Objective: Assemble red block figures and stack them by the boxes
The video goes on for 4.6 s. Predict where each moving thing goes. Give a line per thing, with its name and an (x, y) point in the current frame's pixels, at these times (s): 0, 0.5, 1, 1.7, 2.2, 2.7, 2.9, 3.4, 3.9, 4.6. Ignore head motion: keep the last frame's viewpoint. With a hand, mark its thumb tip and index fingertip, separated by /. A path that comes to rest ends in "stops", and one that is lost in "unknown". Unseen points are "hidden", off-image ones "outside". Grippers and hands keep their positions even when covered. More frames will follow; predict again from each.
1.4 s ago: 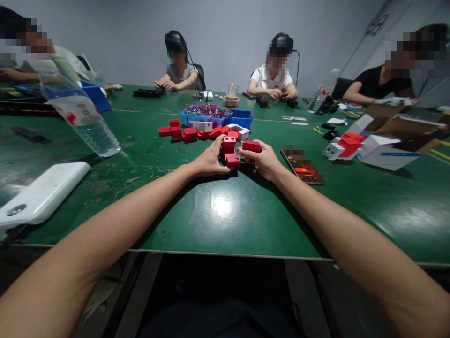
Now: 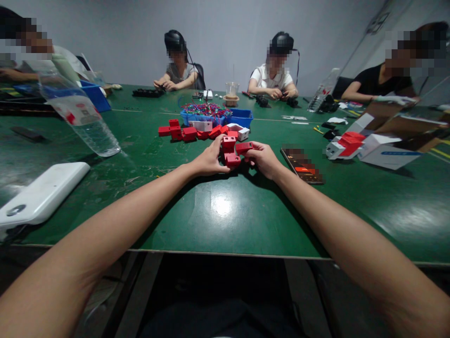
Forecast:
red stepped block assembly: (231, 153) (230, 153) (230, 154) (232, 168) (228, 164) stops
red curved block: (243, 148) (242, 146) (241, 147) (247, 162) (250, 158) (244, 162) (241, 164) (251, 155) stops
left hand: (230, 171)/(229, 133) (231, 171)/(228, 134) (231, 171)/(230, 135) (232, 189)/(234, 150) (227, 186)/(231, 146) stops
right hand: (243, 154)/(240, 150) (242, 149)/(240, 148) (240, 150)/(238, 150) (236, 167)/(241, 162) (239, 168)/(247, 153) (244, 174)/(243, 158) (241, 173)/(237, 160) (241, 165)/(250, 150) (251, 143)/(250, 154) (255, 145)/(247, 152)

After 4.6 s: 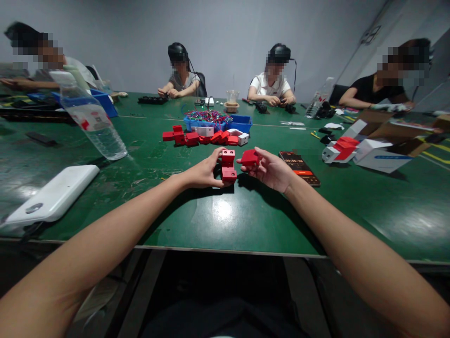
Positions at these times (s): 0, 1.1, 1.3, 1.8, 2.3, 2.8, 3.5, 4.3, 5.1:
red curved block: (250, 160) (247, 161) (244, 158) (236, 164) stops
right hand: (253, 149)/(247, 155) (247, 164)/(245, 149) (242, 165)/(241, 146) (236, 174)/(232, 151) (238, 172)/(229, 150) (239, 171)/(230, 151) (240, 173)/(231, 150) stops

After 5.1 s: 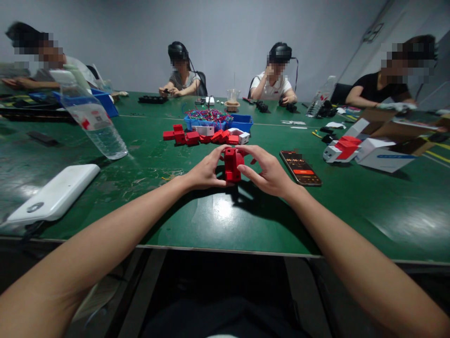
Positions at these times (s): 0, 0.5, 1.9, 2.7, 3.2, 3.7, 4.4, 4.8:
left hand: (233, 185)/(235, 147) (232, 186)/(235, 148) (233, 188)/(238, 146) (204, 155)/(199, 138) (203, 154)/(195, 136) (203, 153)/(199, 138) (202, 152)/(197, 144) (205, 154)/(197, 133)
right hand: (240, 169)/(234, 149) (235, 175)/(235, 146) (238, 189)/(236, 146) stops

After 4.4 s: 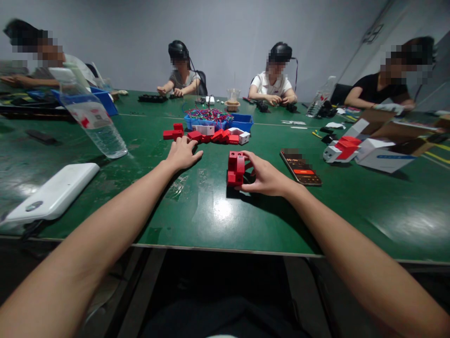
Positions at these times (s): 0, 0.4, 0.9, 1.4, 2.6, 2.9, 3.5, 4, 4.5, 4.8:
red flat block with peg: (195, 136) (197, 138) (200, 144) (223, 156) (247, 169) (249, 169) (250, 160) stops
left hand: (203, 152)/(197, 144) (206, 153)/(198, 132) (206, 153)/(202, 143) (220, 148)/(221, 148) (233, 188)/(234, 152) stops
right hand: (237, 188)/(234, 154) (237, 188)/(235, 154) (237, 188)/(234, 155) (238, 188)/(234, 153) (245, 179)/(238, 163) (246, 176)/(245, 166) (248, 156)/(251, 156) (246, 161)/(251, 155) (248, 163)/(248, 153) (250, 166)/(248, 153)

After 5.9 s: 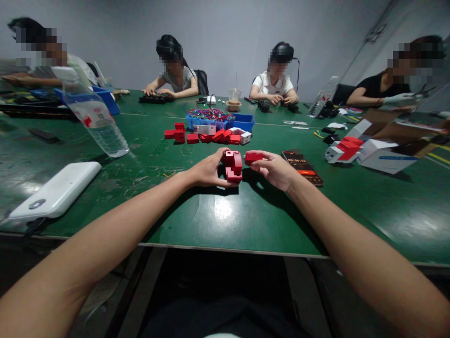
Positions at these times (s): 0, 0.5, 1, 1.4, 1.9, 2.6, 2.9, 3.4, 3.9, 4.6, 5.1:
right hand: (250, 166)/(248, 153) (257, 151)/(252, 151) (254, 154)/(252, 150) (251, 161)/(253, 150) (248, 164)/(253, 157) (250, 169)/(254, 157) (251, 168)/(254, 157) (251, 167)/(255, 156) (251, 158)/(253, 151) (252, 154)/(254, 152) (263, 143)/(258, 156)

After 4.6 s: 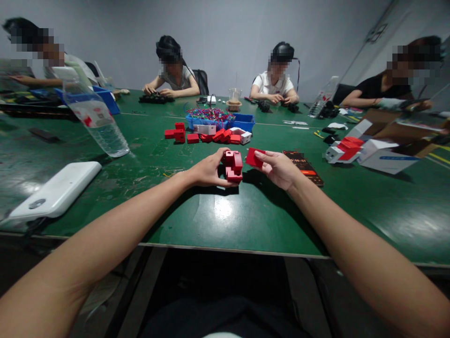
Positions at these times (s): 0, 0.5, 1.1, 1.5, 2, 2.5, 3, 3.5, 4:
right hand: (252, 154)/(254, 152) (263, 143)/(259, 156) (250, 162)/(251, 154) (250, 167)/(247, 155) (251, 170)/(247, 156) (248, 162)/(249, 156) (248, 163)/(252, 150) (252, 152)/(252, 150) (249, 162)/(252, 154)

